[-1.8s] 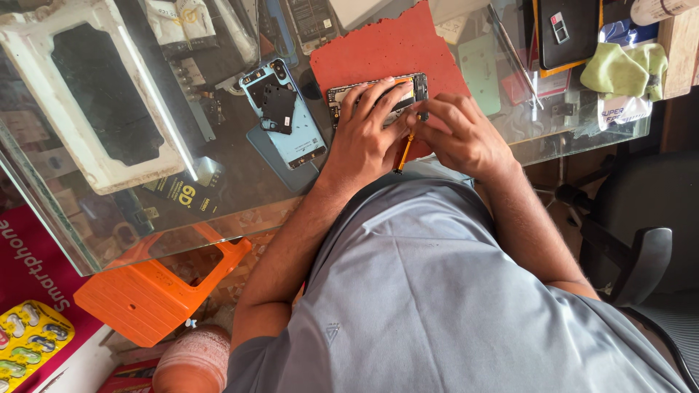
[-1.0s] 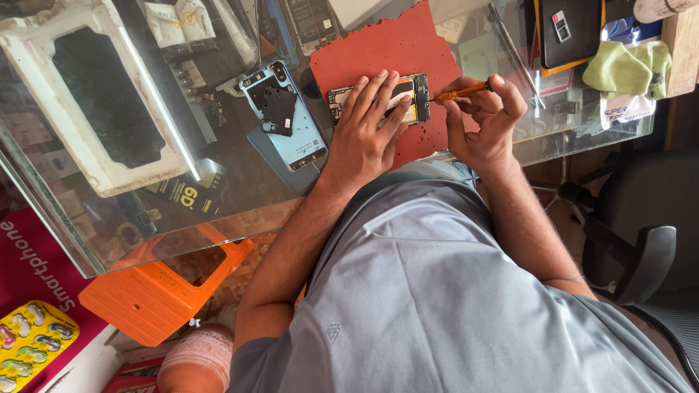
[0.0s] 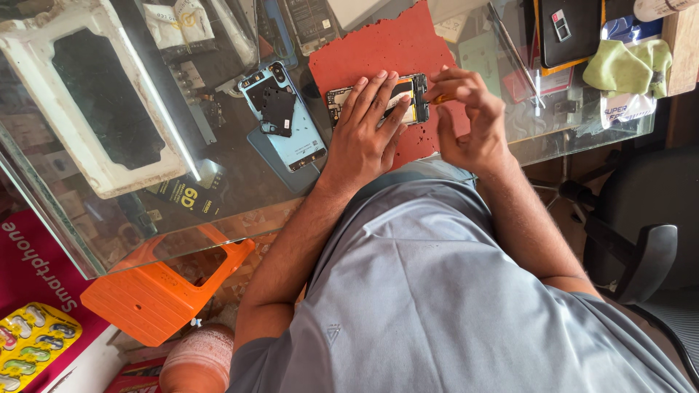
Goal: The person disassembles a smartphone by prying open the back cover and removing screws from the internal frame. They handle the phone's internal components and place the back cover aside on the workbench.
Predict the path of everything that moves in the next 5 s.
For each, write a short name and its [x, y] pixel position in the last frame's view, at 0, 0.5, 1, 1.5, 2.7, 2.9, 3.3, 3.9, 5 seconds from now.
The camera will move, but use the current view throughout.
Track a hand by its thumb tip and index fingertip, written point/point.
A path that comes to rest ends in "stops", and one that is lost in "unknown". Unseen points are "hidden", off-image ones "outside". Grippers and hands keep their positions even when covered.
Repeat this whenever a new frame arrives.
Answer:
opened smartphone with exposed battery: [378, 102] [378, 101] [379, 101] [380, 100] [377, 107] [373, 106] [363, 110] [379, 105] [377, 108]
orange precision screwdriver: [448, 97] [450, 92] [470, 80] [470, 65] [494, 69] [491, 67] [494, 70] [449, 115] [432, 119]
left hand: [404, 123]/[410, 92] [404, 123]/[411, 91] [405, 122]/[411, 93] [404, 122]/[411, 94] [426, 98]/[420, 96] [428, 95]/[421, 92] [427, 101]/[423, 96] [405, 129]/[400, 94] [377, 128]/[334, 95]
right hand: [436, 109]/[460, 87] [435, 98]/[473, 79] [458, 92]/[504, 63] [455, 79]/[506, 39] [475, 79]/[540, 48] [473, 78]/[538, 48] [474, 83]/[543, 52] [435, 123]/[474, 106] [420, 123]/[440, 111]

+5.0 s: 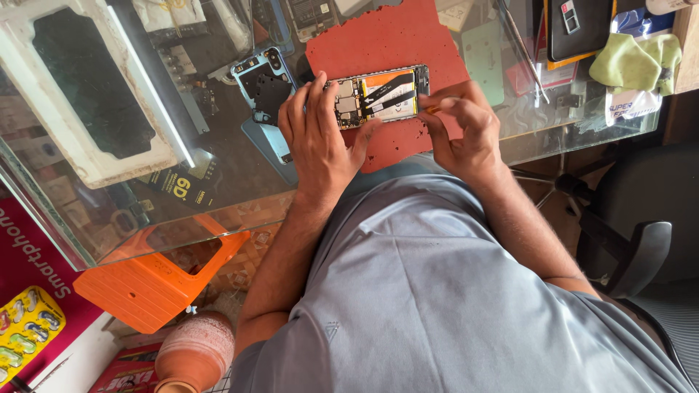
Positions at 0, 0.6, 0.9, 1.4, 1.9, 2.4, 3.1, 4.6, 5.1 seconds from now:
orange precision screwdriver: [436, 108] [436, 105] [440, 107] [433, 109] [446, 99] [462, 91] [440, 113] [441, 107] [440, 107]
light blue phone back cover with black patch: [272, 100] [272, 100] [272, 100] [272, 100] [272, 100] [272, 100] [274, 100] [286, 95] [286, 95]
left hand: [378, 117]/[334, 81] [410, 115]/[399, 89] [410, 115]/[400, 89] [409, 114]/[400, 90] [412, 114]/[401, 90] [425, 118]/[416, 113] [301, 109]/[297, 104] [422, 117]/[411, 92] [418, 115]/[411, 92]
right hand: [423, 113]/[445, 100] [419, 110]/[445, 92] [424, 112]/[449, 95] [428, 119]/[450, 103] [427, 110]/[461, 87] [451, 105]/[496, 68] [441, 118]/[455, 116] [427, 109]/[453, 96] [437, 114]/[458, 99]

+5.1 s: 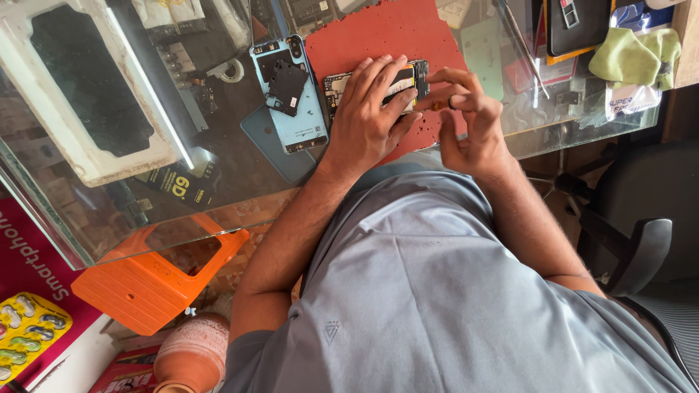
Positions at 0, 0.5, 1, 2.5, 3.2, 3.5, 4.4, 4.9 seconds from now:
orange precision screwdriver: [440, 105] [450, 98] [478, 80] [436, 55] [399, 84] [383, 110] [448, 57] [444, 57]
left hand: [418, 114]/[411, 91] [419, 114]/[411, 91] [422, 110]/[421, 103] [344, 105]/[336, 87] [398, 113]/[393, 78] [395, 106]/[382, 101] [396, 123]/[379, 67] [396, 120]/[378, 67]
right hand: [437, 112]/[459, 97] [432, 107]/[468, 86] [462, 89]/[512, 60] [438, 63]/[455, 41] [423, 95]/[410, 66] [408, 105]/[390, 90] [446, 60]/[470, 49] [440, 68]/[468, 47]

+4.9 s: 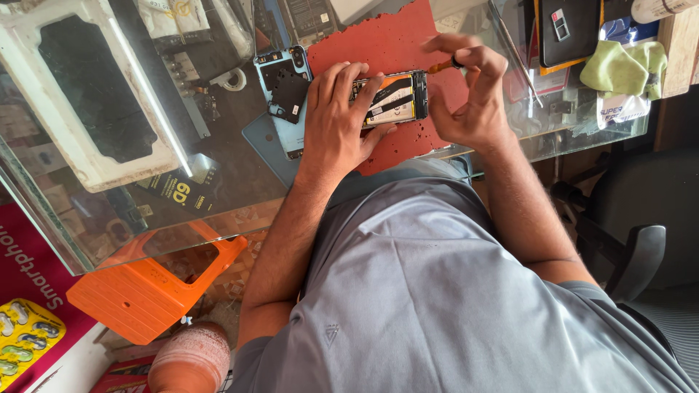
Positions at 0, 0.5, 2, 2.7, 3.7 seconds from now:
opened smartphone with exposed battery: [378, 102] [378, 101] [377, 122] [269, 135] [245, 142]
orange precision screwdriver: [442, 67] [443, 63] [478, 50] [319, 159] [358, 105]
left hand: [395, 128]/[378, 76] [396, 128]/[379, 75] [379, 126]/[363, 108] [274, 154]/[271, 167] [257, 155]/[238, 161]
right hand: [438, 77]/[465, 57] [443, 65]/[467, 45] [462, 70]/[492, 18] [315, 148]/[302, 146] [376, 125]/[364, 106]

